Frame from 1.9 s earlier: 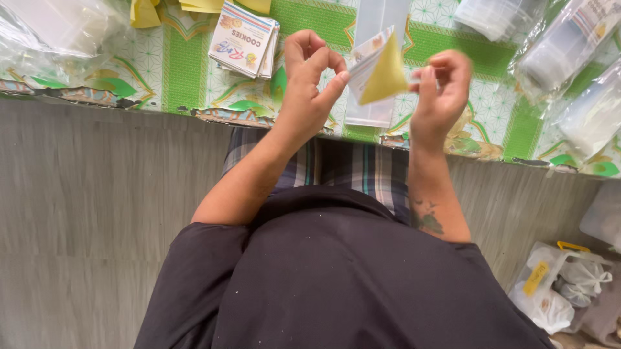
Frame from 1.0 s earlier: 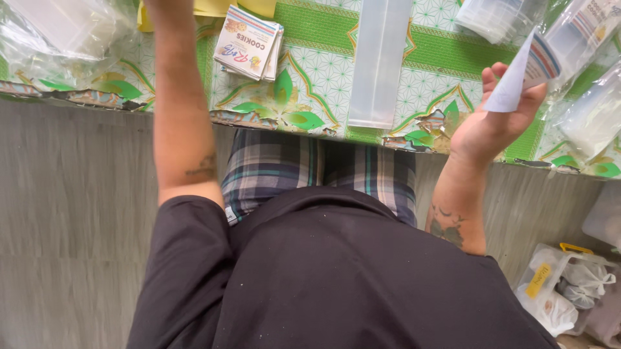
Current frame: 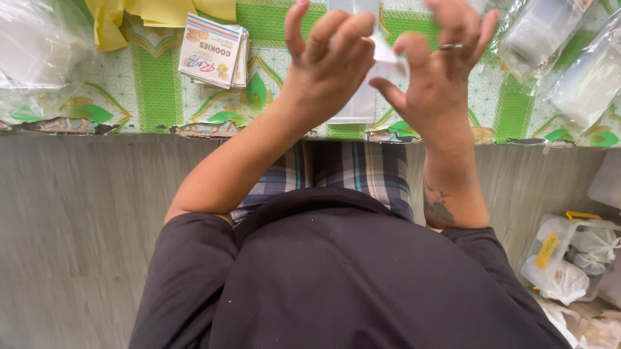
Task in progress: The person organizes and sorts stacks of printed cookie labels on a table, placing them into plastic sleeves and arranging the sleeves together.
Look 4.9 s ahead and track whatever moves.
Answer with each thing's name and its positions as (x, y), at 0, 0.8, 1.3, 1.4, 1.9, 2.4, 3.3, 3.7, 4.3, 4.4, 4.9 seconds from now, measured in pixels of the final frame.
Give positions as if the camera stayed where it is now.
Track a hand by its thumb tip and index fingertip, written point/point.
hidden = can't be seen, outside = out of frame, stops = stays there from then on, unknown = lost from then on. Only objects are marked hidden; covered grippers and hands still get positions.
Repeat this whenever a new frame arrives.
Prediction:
cookie label sticker: (384, 54) (365, 43) (352, 58) (353, 57) (346, 64) (348, 58) (348, 64) (344, 65) (348, 63) (348, 63) (352, 67)
clear plastic sleeve: (357, 95) (357, 95) (357, 95) (357, 95) (357, 95) (357, 95) (357, 95) (357, 95) (357, 95) (357, 95) (329, 62)
left hand: (358, 55)/(358, 50) (339, 61)/(330, 61) (333, 75)/(324, 72) (333, 75)/(323, 71) (328, 75)/(328, 40) (330, 73)/(337, 34) (337, 71)/(326, 29) (337, 72)/(328, 31) (335, 67)/(324, 31) (326, 60)/(314, 23) (330, 58)/(309, 25)
right hand: (375, 81)/(410, 58) (372, 67)/(383, 71) (358, 61)/(378, 68) (357, 63)/(376, 70) (368, 63)/(367, 51) (368, 62)/(367, 36) (347, 43)/(341, 32) (345, 32)/(346, 27) (393, 41)/(390, 41) (351, 119)/(348, 100) (360, 118)/(351, 107)

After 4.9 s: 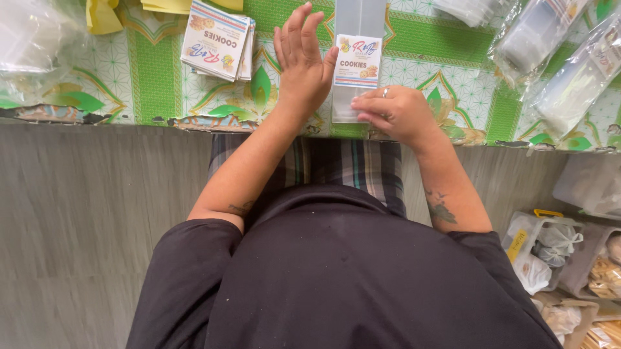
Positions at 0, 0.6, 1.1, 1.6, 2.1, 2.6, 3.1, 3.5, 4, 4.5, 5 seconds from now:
clear plastic sleeve: (358, 52) outside hidden hidden hidden hidden hidden hidden hidden hidden hidden
stack of labeled plastic sleeves: (470, 10) (470, 10) (470, 10) (470, 10) outside outside outside outside (528, 12) (524, 17) (559, 36)
left hand: (335, 51)/(317, 15) (345, 54)/(324, 17) (338, 64)/(312, 28) (291, 65)/(291, 40) outside outside outside (502, 36)/outside (491, 62)/outside (489, 63)/outside (557, 45)/outside
right hand: (364, 113)/(356, 101) outside (380, 81)/(387, 47) (390, 79)/(403, 44) outside outside outside (449, 35)/(499, 7) (451, 39)/(472, 17) (431, 57)/(477, 22) (535, 91)/(510, 72)

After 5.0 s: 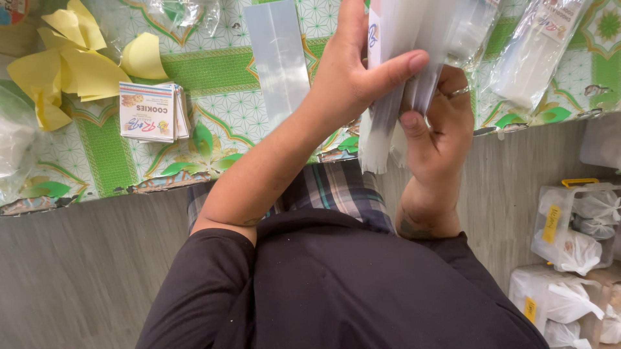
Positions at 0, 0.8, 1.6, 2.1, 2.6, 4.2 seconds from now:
stack of labeled plastic sleeves: (406, 63) (404, 73) (386, 55) (384, 41) (409, 54) (398, 26)
left hand: (422, 62)/outside (402, 59)/(392, 44) (393, 42)/(365, 37) unknown
right hand: (405, 117)/(400, 91) (405, 109)/(401, 98) (390, 85)/(411, 33) (407, 70)/(413, 30) (403, 95)/(466, 79) (421, 58)/(436, 39)

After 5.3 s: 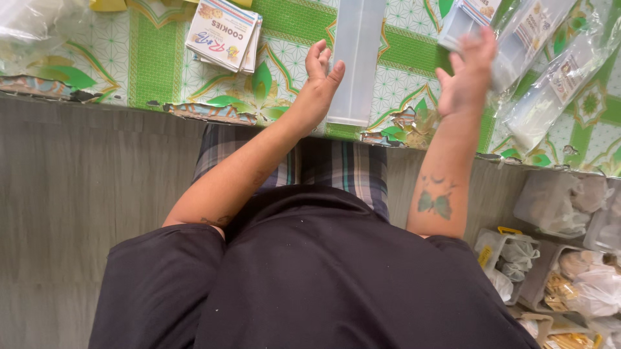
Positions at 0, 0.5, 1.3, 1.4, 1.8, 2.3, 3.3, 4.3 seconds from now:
cookie label sticker: (221, 33) (221, 33) (208, 19) (211, 19) (327, 93) (335, 99) (335, 89) (350, 65)
yellow backing paper: hidden hidden hidden hidden hidden hidden (326, 95) (337, 59)
left hand: (339, 62)/(321, 40) (342, 70)/(323, 42) (206, 29)/(176, 0) (203, 16)/(184, 1) (306, 92)/(303, 74) (318, 102)/(330, 71) (311, 101)/(329, 92) (329, 104)/(328, 99)
right hand: (463, 40)/(474, 34) (357, 103)/(379, 71) (368, 103)/(385, 76) (374, 101)/(389, 77) (355, 102)/(359, 94) (363, 102)/(361, 97) (352, 101)/(351, 98) (339, 102)/(346, 96)

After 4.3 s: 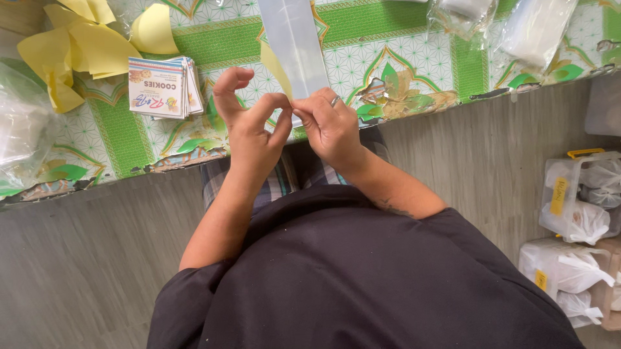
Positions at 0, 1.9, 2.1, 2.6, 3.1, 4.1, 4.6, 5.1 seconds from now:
cookie label sticker: (280, 74) (312, 76) (317, 82) (298, 42) (292, 52) (295, 60) (299, 53) (300, 53)
yellow backing paper: (275, 68) (245, 55) hidden hidden hidden hidden hidden hidden
left hand: (289, 111)/(284, 108) (285, 81)/(256, 31) (299, 82)/(287, 71) (281, 53)/(272, 43) (283, 71)/(269, 78) (291, 81)/(252, 34) (266, 77)/(242, 45) (274, 80)/(251, 48)
right hand: (294, 107)/(296, 100) (314, 78)/(326, 58) (303, 82)/(311, 57) (311, 55)/(318, 47) (309, 54)/(318, 32) (316, 84)/(310, 50) (324, 92)/(316, 81) (324, 94)/(324, 86)

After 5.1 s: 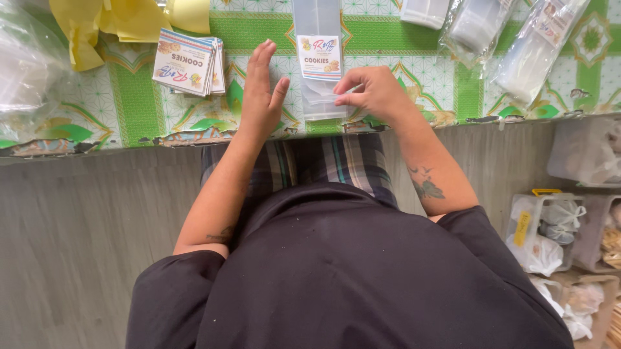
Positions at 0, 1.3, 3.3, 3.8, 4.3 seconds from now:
bundle of coconut cookie sleeves: (479, 22) outside outside (500, 9) (516, 25)
left hand: (292, 78)/(276, 44) (349, 106)/(357, 87) unknown
right hand: (337, 99)/(339, 92) (503, 23)/(500, 16) (461, 69)/(449, 45) (508, 89)/(495, 83) (480, 82)/(474, 80)

